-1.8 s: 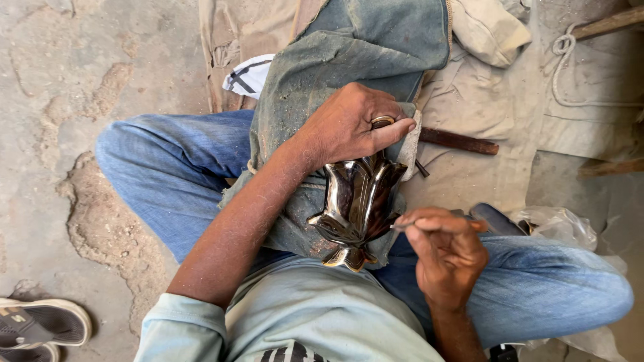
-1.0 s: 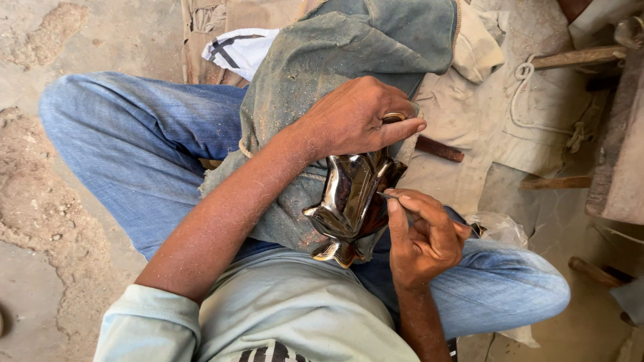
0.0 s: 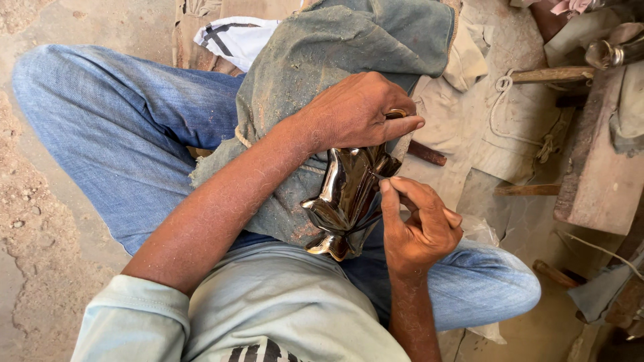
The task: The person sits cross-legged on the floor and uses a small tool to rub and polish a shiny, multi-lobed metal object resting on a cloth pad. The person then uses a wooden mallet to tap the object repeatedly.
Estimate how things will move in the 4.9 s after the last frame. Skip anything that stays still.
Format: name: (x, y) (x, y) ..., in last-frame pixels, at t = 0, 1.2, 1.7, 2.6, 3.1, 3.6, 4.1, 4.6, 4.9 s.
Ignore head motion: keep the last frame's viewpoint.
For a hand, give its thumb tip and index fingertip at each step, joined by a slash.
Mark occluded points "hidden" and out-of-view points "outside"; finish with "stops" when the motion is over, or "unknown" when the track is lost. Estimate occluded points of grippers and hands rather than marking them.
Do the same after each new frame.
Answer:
small thin metal tool: (379, 177) (375, 183) (369, 194) (362, 212) (358, 220) (379, 167) (377, 169) (374, 172) (370, 165)
right hand: (385, 182)/(397, 178) (378, 189)/(389, 184) (373, 200)/(382, 198) (365, 215)/(374, 214) (362, 225)/(372, 226) (384, 171)/(393, 168) (382, 174)/(388, 170) (380, 174)/(389, 170) (374, 169)/(383, 166)

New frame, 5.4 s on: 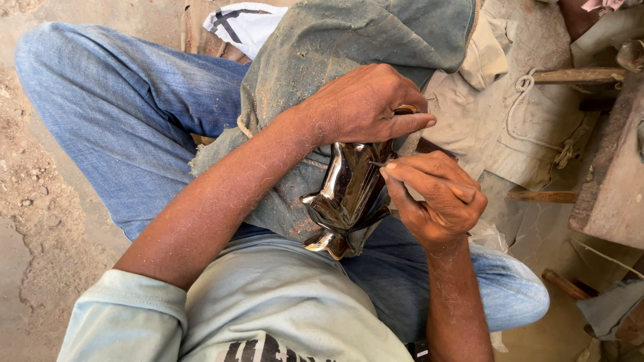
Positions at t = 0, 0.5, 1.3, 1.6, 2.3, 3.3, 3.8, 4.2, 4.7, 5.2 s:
small thin metal tool: (379, 165) (381, 169) (379, 186) (381, 182) (378, 188) (364, 207) (356, 219) (400, 198) (399, 176) (399, 173)
right hand: (383, 170)/(393, 167) (386, 176)/(393, 170) (380, 191)/(395, 188) (383, 186)/(398, 183) (379, 197)/(392, 193) (366, 211)/(375, 213) (358, 227)/(370, 226) (401, 203)/(416, 201) (400, 181)/(418, 179) (400, 180)/(416, 177)

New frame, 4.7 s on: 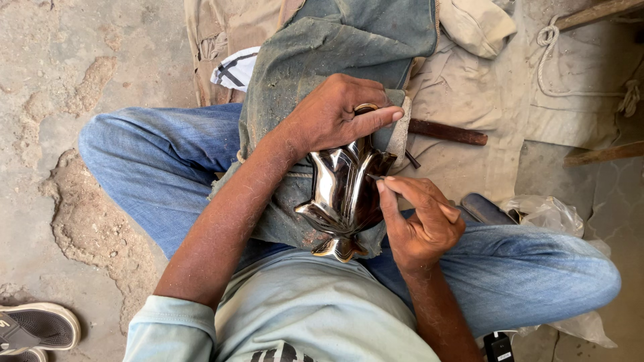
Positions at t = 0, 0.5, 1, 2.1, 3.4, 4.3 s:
shiny multi-lobed brass ornament: (346, 188) (346, 187) (348, 187) (347, 184) (353, 180) (331, 187)
small thin metal tool: (376, 178) (377, 175) (374, 187) (367, 212) hidden (396, 212)
left hand: (399, 117)/(385, 118) (398, 117)/(387, 117) (398, 118)/(385, 117) (399, 118)/(387, 115) (400, 116)/(389, 114) (332, 126)/(336, 107)
right hand: (382, 182)/(393, 177) (382, 181)/(392, 175) (378, 193)/(389, 188) (372, 217)/(380, 213) (404, 226)/(411, 224) (404, 219)/(418, 215)

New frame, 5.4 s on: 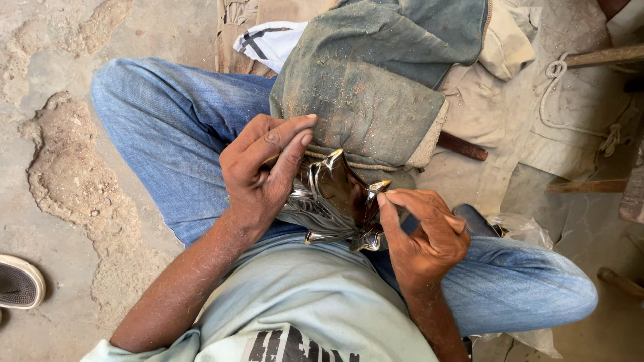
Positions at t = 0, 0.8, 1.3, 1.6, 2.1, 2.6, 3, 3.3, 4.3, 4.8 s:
small thin metal tool: (377, 193) (376, 195) (376, 206) (376, 204) (375, 210) (372, 220) (375, 194) (376, 189) (371, 211) (369, 217)
left hand: (307, 135)/(306, 115) (306, 129)/(307, 110) (307, 126)/(308, 107) (307, 126)/(310, 106) (307, 122)/(308, 105) (307, 123)/(308, 104) (308, 128)/(309, 108) (309, 129)/(310, 109) (309, 123)/(310, 104) (310, 123)/(312, 103)
right hand: (380, 200)/(393, 192) (380, 201)/(392, 196) (378, 210)/(392, 206) (379, 210)/(392, 205) (376, 215)/(391, 211) (376, 222)/(388, 219) (380, 199)/(393, 193) (380, 195)/(392, 187) (374, 214)/(387, 210) (374, 222)/(383, 217)

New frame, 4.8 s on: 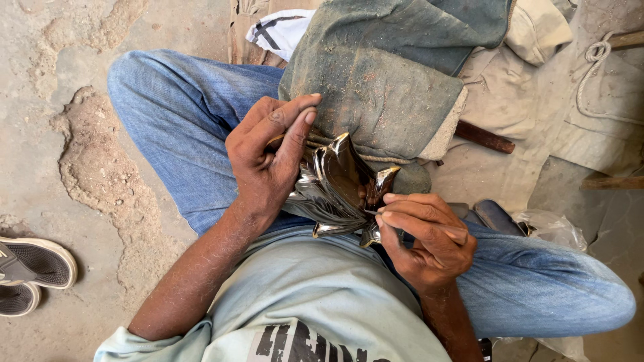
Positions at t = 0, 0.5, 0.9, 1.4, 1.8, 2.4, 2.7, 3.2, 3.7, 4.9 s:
shiny multi-lobed brass ornament: (336, 184) (339, 186) (338, 189) (396, 168) (404, 167) (410, 174) stops
small thin metal tool: (373, 212) (374, 215) (376, 216) (478, 204) (466, 198) (440, 187) (437, 211) outside hidden hidden
left hand: (311, 116)/(312, 96) (312, 119)/(312, 97) (309, 116)/(311, 95) (414, 251)/(434, 250) (392, 263)/(428, 270) (378, 128)/(373, 78) (376, 128)/(363, 114) (360, 121)/(356, 110) (363, 134)/(364, 118) (366, 122)/(397, 47)
right hand: (378, 218)/(387, 213) (380, 219)/(389, 214) (386, 221)/(396, 219) (488, 208)/(495, 211) (481, 211)/(484, 203) (450, 197)/(449, 184) (448, 214)/(442, 189) outside (508, 67)/(534, 59) (531, 288)/(600, 285)

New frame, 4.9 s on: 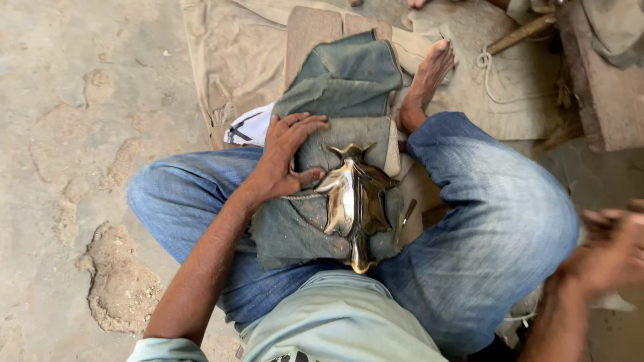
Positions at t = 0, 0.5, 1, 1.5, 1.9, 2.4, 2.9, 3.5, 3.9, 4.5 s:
shiny multi-lobed brass ornament: (356, 199) (356, 199) (366, 203) (426, 182) (439, 223) (390, 234) (351, 230) (363, 226) (355, 241) (378, 231)
white cord around the cloth pad: (302, 196) (302, 196) (302, 196) (302, 196) (331, 199) (347, 176) (338, 186) (338, 186) (341, 215) (344, 217)
white cloth with black stripes: (250, 126) (250, 126) (250, 126) (250, 126) (250, 126) (250, 126) (250, 126) (298, 111) (308, 61) hidden
left hand: (329, 174)/(331, 121) (378, 282)/(403, 254) (288, 191)/(288, 173) (280, 197)/(289, 184) (284, 199)/(293, 191) (323, 183)/(338, 165) (284, 161)/(292, 139) (296, 114)/(290, 114) (336, 109)/(334, 112) (338, 130)/(336, 133)
right hand: (503, 264)/(550, 243) (394, 287)/(425, 245) (375, 271)/(360, 234) (479, 207)/(482, 202) (508, 250)/(495, 242) (457, 261)/(452, 247) (380, 309)/(369, 300) (382, 303)/(379, 290) (401, 305)/(390, 296) (412, 300)/(407, 290)

